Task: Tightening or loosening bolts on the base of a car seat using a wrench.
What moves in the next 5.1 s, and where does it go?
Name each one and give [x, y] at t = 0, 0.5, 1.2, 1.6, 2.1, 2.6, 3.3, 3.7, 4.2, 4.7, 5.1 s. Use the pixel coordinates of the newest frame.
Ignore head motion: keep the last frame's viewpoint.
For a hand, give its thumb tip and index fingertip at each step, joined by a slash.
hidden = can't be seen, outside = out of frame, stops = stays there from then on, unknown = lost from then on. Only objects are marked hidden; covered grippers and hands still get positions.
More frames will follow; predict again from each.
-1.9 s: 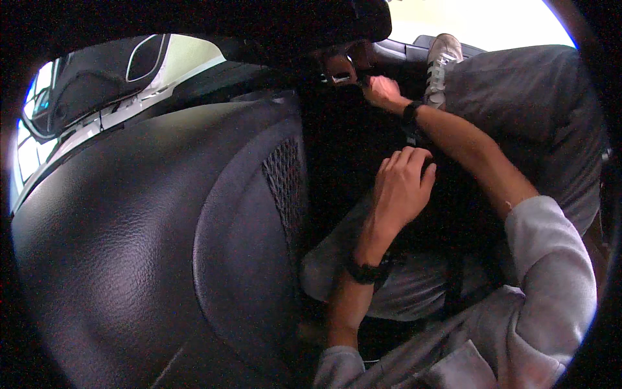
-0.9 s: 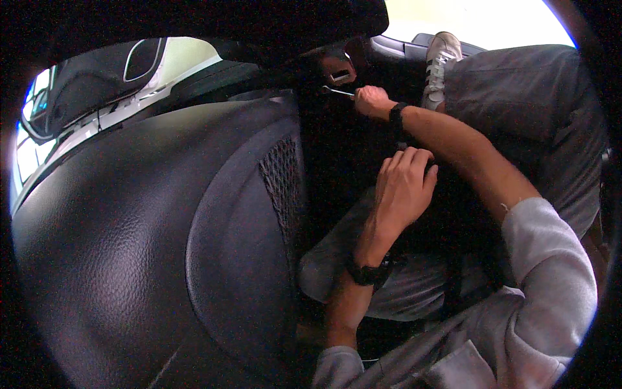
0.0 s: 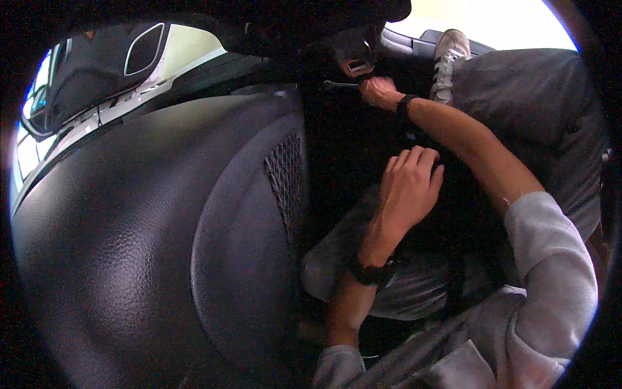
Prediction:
silver open-end wrench: [348, 86] [347, 94] [349, 82] [362, 88] [351, 98] [336, 105] hidden hidden [354, 100] [347, 99] [321, 108]
left hand: [440, 169]/[435, 158] [440, 168]/[435, 157] [436, 164]/[430, 155] [442, 168]/[437, 157] [438, 167]/[432, 157] [431, 166]/[424, 155] [453, 170]/[447, 158] [425, 166]/[418, 156] [433, 165]/[428, 155] [437, 165]/[430, 154] [419, 163]/[410, 148]
right hand: [369, 90]/[371, 90] [359, 102]/[363, 106] [369, 86]/[372, 88] [378, 96]/[382, 96] [366, 110]/[368, 110] [339, 118]/[348, 122] [385, 86]/[391, 83] [364, 89]/[367, 90] [366, 110]/[372, 111] [354, 115]/[359, 114] [335, 119]/[339, 118]

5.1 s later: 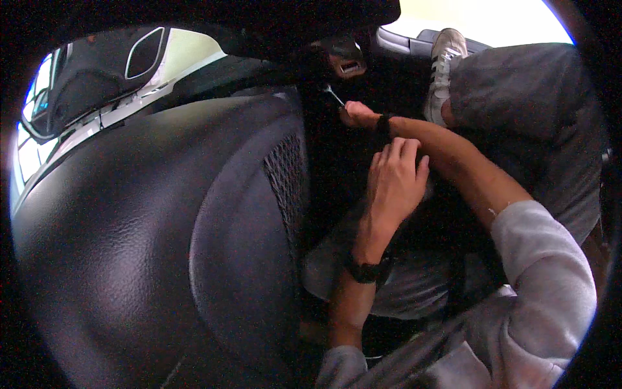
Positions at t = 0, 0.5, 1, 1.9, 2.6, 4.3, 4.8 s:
silver open-end wrench: [340, 101] [399, 68] [379, 88] [363, 93] [357, 80] [393, 65] [373, 89]
left hand: [439, 161]/[430, 146] [461, 171]/[453, 154] [449, 166]/[442, 151] [447, 161]/[437, 145] [436, 168]/[428, 151] [474, 174]/[468, 156] [451, 172]/[445, 157]
right hand: [355, 113]/[358, 112] [392, 79]/[392, 72] [394, 94]/[398, 96] [365, 109]/[370, 111] [369, 75]/[369, 73] [405, 62]/[402, 59] [386, 97]/[390, 98]

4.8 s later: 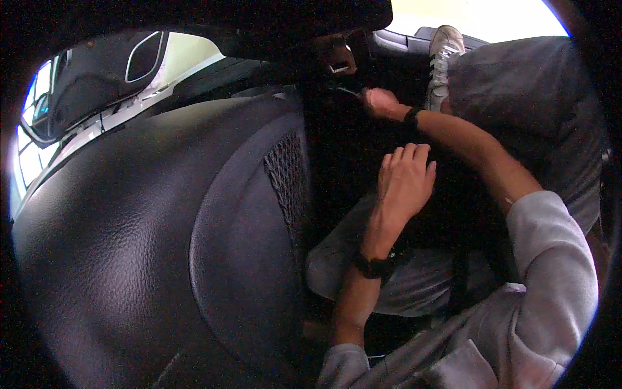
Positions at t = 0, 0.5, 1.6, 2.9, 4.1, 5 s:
silver open-end wrench: [353, 93] [347, 98] hidden [373, 111] [343, 96] [356, 95]
left hand: [433, 165]/[426, 152] [437, 161]/[425, 150] [386, 159]/[376, 146] [417, 151]/[404, 137] [420, 146]/[409, 131] [432, 142]/[419, 130]
right hand: [366, 100]/[371, 101] [351, 114]/[354, 116] [381, 157]/[381, 150] [386, 131]/[387, 125] [354, 101]/[359, 103] [370, 101]/[373, 100]

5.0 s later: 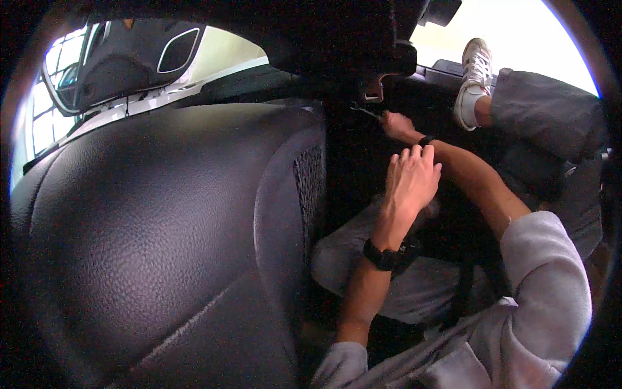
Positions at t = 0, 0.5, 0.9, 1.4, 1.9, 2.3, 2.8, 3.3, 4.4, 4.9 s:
silver open-end wrench: [370, 114] [354, 123] [352, 120] [355, 108] [357, 125] [354, 120] [353, 105] [354, 118] [341, 107] [368, 115]
left hand: [437, 166]/[426, 153] [424, 163]/[420, 152] [416, 160]/[413, 145] [418, 165]/[408, 142] [431, 167]/[422, 152] [433, 163]/[425, 147] [416, 162]/[406, 143] [430, 166]/[421, 149] [416, 162]/[406, 143] [435, 166]/[426, 149]
right hand: [383, 122]/[385, 121] [363, 136]/[364, 138] [359, 132]/[362, 133] [364, 114]/[366, 112] [364, 130]/[365, 131] [360, 131]/[362, 134] [358, 107]/[363, 109] [370, 123]/[370, 123] [356, 110]/[362, 111] [378, 121]/[378, 122]

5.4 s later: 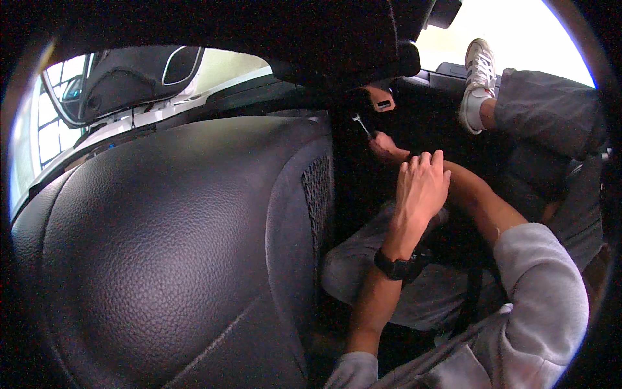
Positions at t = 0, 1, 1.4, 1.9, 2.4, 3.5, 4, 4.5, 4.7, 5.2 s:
silver open-end wrench: [365, 128] [378, 120] [369, 129] [366, 114] [387, 115] [385, 105] [378, 122] [370, 122] [371, 121] [383, 107]
left hand: [448, 173]/[439, 155] [444, 171]/[435, 154] [449, 174]/[440, 156] [444, 169]/[435, 146] [457, 175]/[448, 155] [453, 169]/[446, 138] [453, 172]/[444, 155] [448, 169]/[443, 153] [444, 168]/[438, 151] [453, 173]/[443, 150]
right hand: [370, 140]/[373, 145] [390, 125]/[392, 126] [379, 143]/[381, 144] [378, 123]/[381, 125] [398, 125]/[399, 125] [387, 110]/[392, 112] [393, 129]/[397, 129] [385, 138]/[385, 138] [382, 135]/[383, 136] [393, 113]/[398, 114]

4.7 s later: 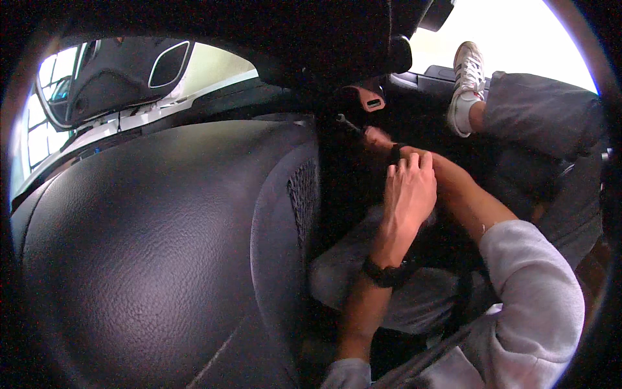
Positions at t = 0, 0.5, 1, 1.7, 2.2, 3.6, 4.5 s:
silver open-end wrench: [355, 127] [366, 113] [359, 130] [360, 109] [358, 129] [362, 131] [358, 114]
right hand: [365, 141]/[367, 142] [377, 119]/[381, 120] [369, 138]/[372, 141] [369, 112]/[374, 112] [374, 135]/[376, 136] [372, 140]/[372, 140] [376, 113]/[380, 116]

